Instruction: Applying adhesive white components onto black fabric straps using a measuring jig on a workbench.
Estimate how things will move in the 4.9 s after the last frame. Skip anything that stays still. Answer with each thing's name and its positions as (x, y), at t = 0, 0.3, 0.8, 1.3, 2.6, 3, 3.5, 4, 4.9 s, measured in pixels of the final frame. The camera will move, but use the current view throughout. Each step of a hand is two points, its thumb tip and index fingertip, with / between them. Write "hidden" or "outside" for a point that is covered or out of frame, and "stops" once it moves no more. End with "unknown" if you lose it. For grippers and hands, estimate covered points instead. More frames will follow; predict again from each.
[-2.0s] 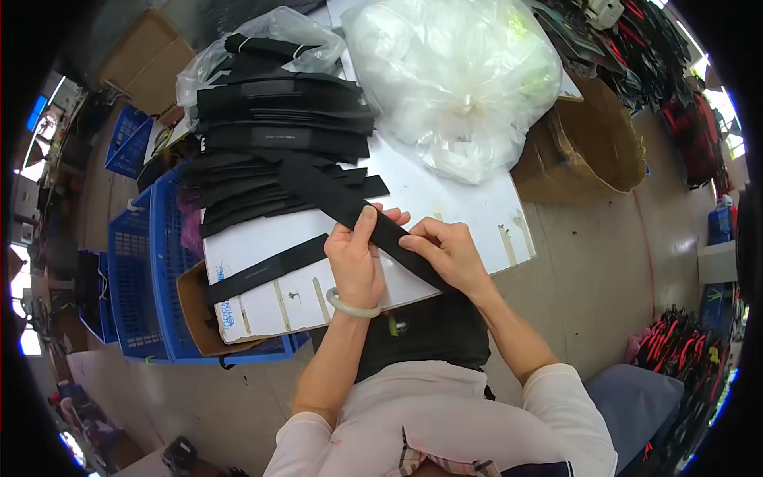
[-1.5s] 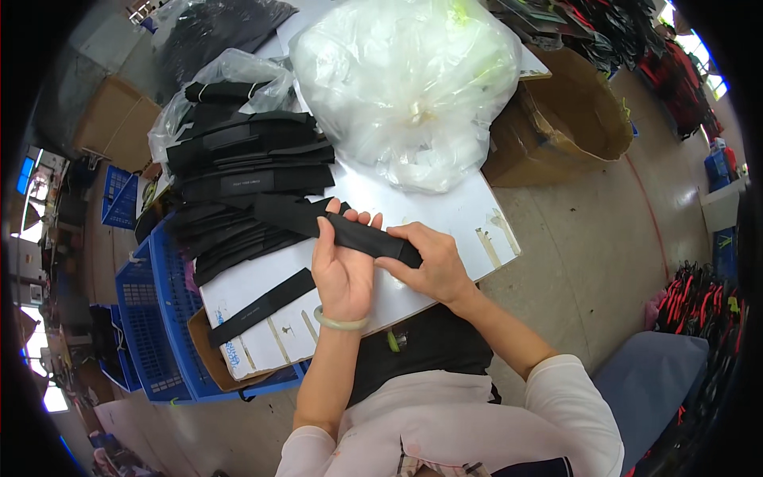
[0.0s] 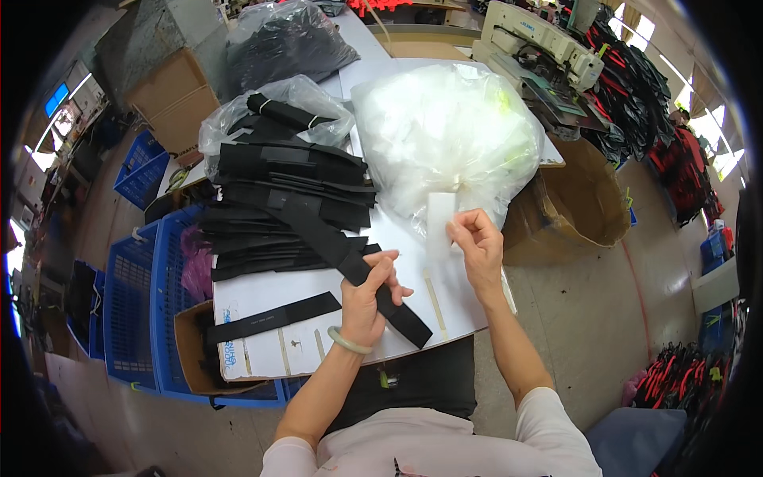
black fabric strap: (364, 274) (357, 272) (344, 278) (341, 293) (334, 306) (327, 300) (334, 297) (325, 297) (333, 296)
translucent white pad: (440, 222) (390, 258) (375, 274) (387, 298) (383, 322) (381, 320) (368, 320) hidden hidden
left hand: (387, 261)/(397, 255) (402, 272)/(397, 252) (381, 278)/(384, 263) (386, 308)/(387, 280) (297, 267)/(335, 286) (288, 268)/(325, 287) (302, 265)/(331, 288) (298, 266)/(325, 290) (319, 279)/(357, 290)
right hand: (450, 227)/(454, 229) (408, 273)/(406, 252) (396, 292)/(401, 278) (399, 284)/(394, 302) (389, 327)/(409, 329) (383, 330)/(401, 323) (380, 326)/(375, 317) (367, 352)/(358, 324) (394, 352)/(387, 330)

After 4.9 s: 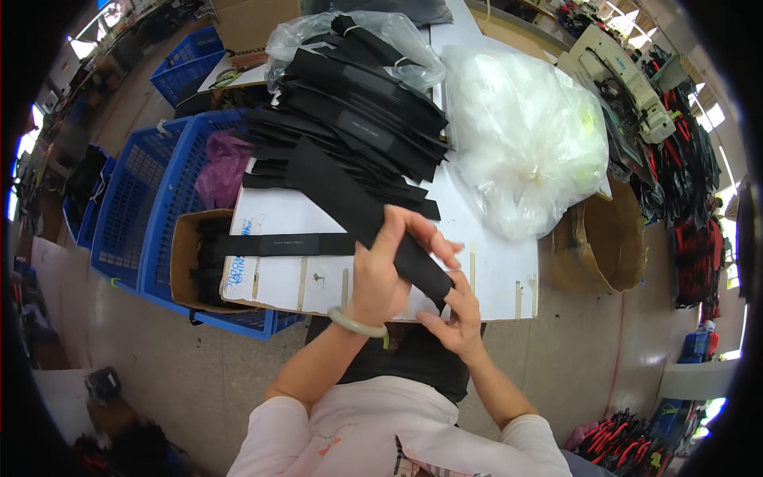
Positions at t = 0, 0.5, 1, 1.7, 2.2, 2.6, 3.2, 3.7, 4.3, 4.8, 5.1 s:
black fabric strap: (387, 235) (442, 254) (436, 297) (433, 301) (434, 300) (433, 299) (437, 299) (438, 301) (435, 300) (429, 296) (431, 308)
left hand: (392, 210)/(426, 235) (419, 302)/(418, 283) (426, 325)/(452, 295) (445, 322)/(459, 301) (446, 320)/(461, 302) (445, 331)/(462, 306) (443, 322)/(459, 301) (440, 322)/(463, 302) (440, 320)/(462, 302) (440, 319)/(456, 300) (453, 332)/(464, 316)
right hand: (422, 313)/(426, 287) (480, 272)/(486, 265) (474, 324)/(480, 306) (475, 324)/(479, 311) (477, 325)/(481, 312) (428, 300)/(430, 286) (384, 295)/(384, 283) (500, 298)/(509, 288) (502, 297)/(511, 295) (501, 292)/(510, 290) (512, 297)/(519, 297)

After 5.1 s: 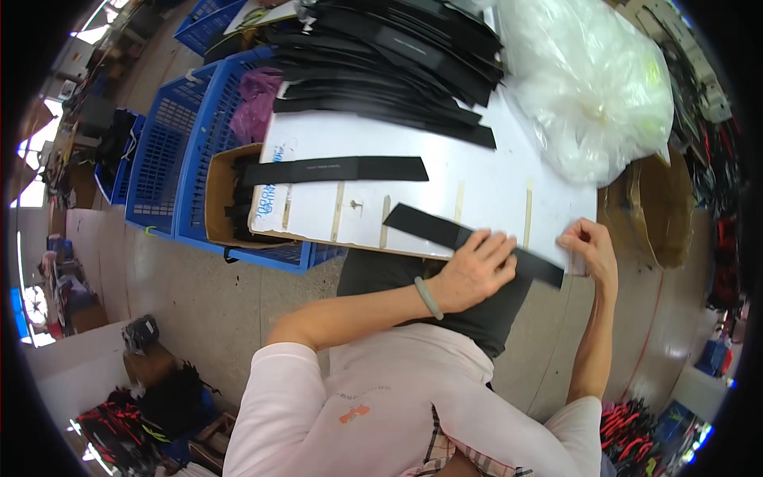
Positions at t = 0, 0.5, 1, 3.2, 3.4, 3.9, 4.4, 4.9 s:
black fabric strap: (477, 244) (323, 171) (323, 179) (313, 174) stops
black fabric strap: (387, 113) (387, 113) (382, 113) (477, 134) (465, 151) (477, 145) (477, 150) (459, 148)
translucent white pad: hidden hidden hidden hidden hidden (555, 141) (509, 157) (494, 170)
left hand: (498, 274)/(511, 258) (330, 185)/(337, 169) (343, 191)/(344, 176) (490, 110)/(492, 142) (460, 98)/(462, 135) (504, 147)/(499, 142) (510, 175)/(510, 152) (496, 172)/(484, 153)
right hand: (562, 245)/(569, 246) (488, 170)/(490, 167) (426, 129)/(433, 129) (481, 193)/(492, 181) (544, 166)/(546, 160) (559, 155)/(570, 157) (513, 192)/(523, 184) (495, 201)/(510, 190)

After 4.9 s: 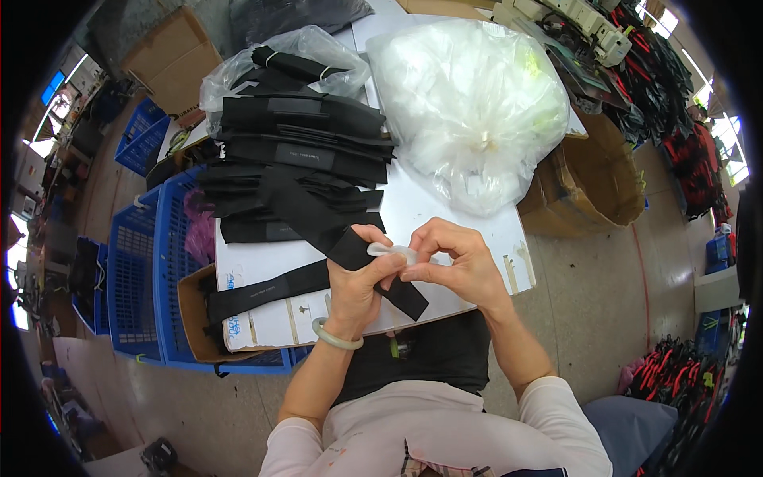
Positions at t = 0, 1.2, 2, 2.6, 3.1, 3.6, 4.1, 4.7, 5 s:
black fabric strap: (355, 254) (325, 251) (321, 247) (339, 261) (385, 283) (368, 277) (378, 273) (379, 279) (378, 280)
translucent white pad: (397, 253) (385, 279) hidden hidden (377, 290) (378, 278) (384, 275) (385, 280) (383, 285)
left hand: (399, 255)/(385, 242) (288, 216)/(317, 235) (314, 225)/(337, 244) (365, 260)/(365, 264) (447, 297)/(412, 279) (429, 259)/(407, 267) (430, 271)/(385, 216) (430, 282)/(395, 220) (425, 290)/(425, 281)
right hand: (408, 277)/(418, 263) (391, 291)/(408, 279) (368, 270)/(381, 268) (395, 283)/(394, 276) (415, 289)/(410, 291) (456, 297)/(445, 246) (390, 300)/(389, 259) (388, 290)/(391, 264) (400, 288)/(396, 263)

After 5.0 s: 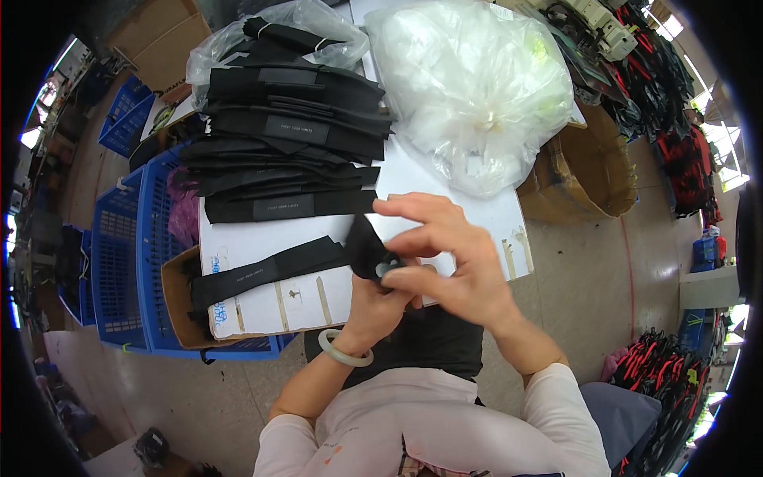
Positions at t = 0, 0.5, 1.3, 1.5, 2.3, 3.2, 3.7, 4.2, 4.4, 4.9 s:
black fabric strap: (379, 262) (400, 277) (381, 246) (384, 250) (410, 273) (403, 277) (410, 286) (413, 286) (418, 289) (427, 294)
left hand: (427, 273)/(428, 264) (451, 307)/(438, 289) (350, 207)/(400, 192) (350, 211)/(403, 198) (436, 274)/(390, 220) (426, 300)/(430, 295) (449, 327)/(430, 312) (436, 308)/(411, 238) (442, 321)/(418, 241) (408, 302)/(410, 303)
right hand: (404, 272)/(401, 245) (416, 275)/(425, 261) (433, 281)/(427, 276) (423, 276)/(417, 272) (400, 296)/(403, 275) (428, 287)/(421, 276) (428, 280)/(435, 261) (434, 286)/(430, 250) (438, 288)/(430, 248) (446, 299)/(427, 240)

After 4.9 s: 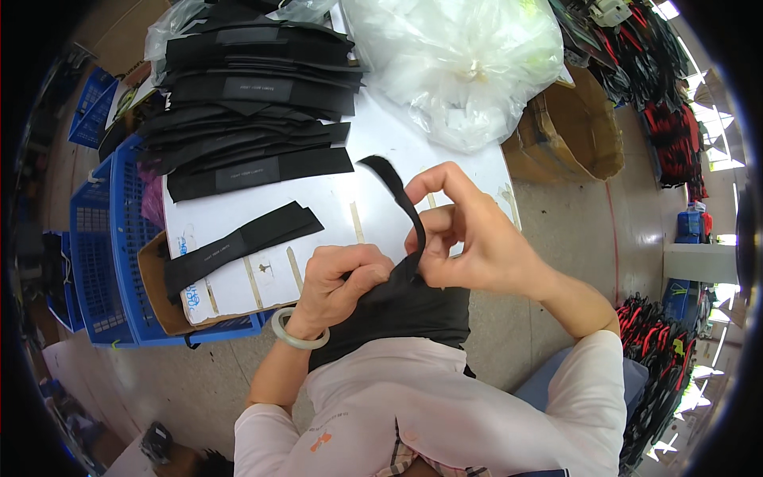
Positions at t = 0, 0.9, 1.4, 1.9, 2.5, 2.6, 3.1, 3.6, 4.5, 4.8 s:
black fabric strap: (408, 262) (385, 261) (384, 241) (336, 223) (373, 267) (393, 289) (379, 246) (350, 226) (351, 216) (354, 214)
translucent white pad: hidden hidden hidden (364, 249) (381, 276) (418, 304) (378, 256) (335, 231) hidden hidden
left hand: (387, 273)/(390, 273) (381, 310)/(394, 263) (358, 239)/(409, 224) (286, 181)/(323, 194) (447, 275)/(408, 267) (482, 306)/(440, 304) (412, 247)/(417, 240) (336, 212)/(392, 182) (338, 192)/(359, 200) (356, 207)/(359, 200)
right hand: (430, 268)/(405, 202) (435, 258)/(429, 235) (415, 255)/(412, 224) (385, 289)/(383, 251) (377, 296)/(384, 269) (393, 307)/(386, 281) (393, 293)/(391, 258) (388, 290)/(391, 270) (404, 258)/(417, 262) (416, 258)/(416, 256)

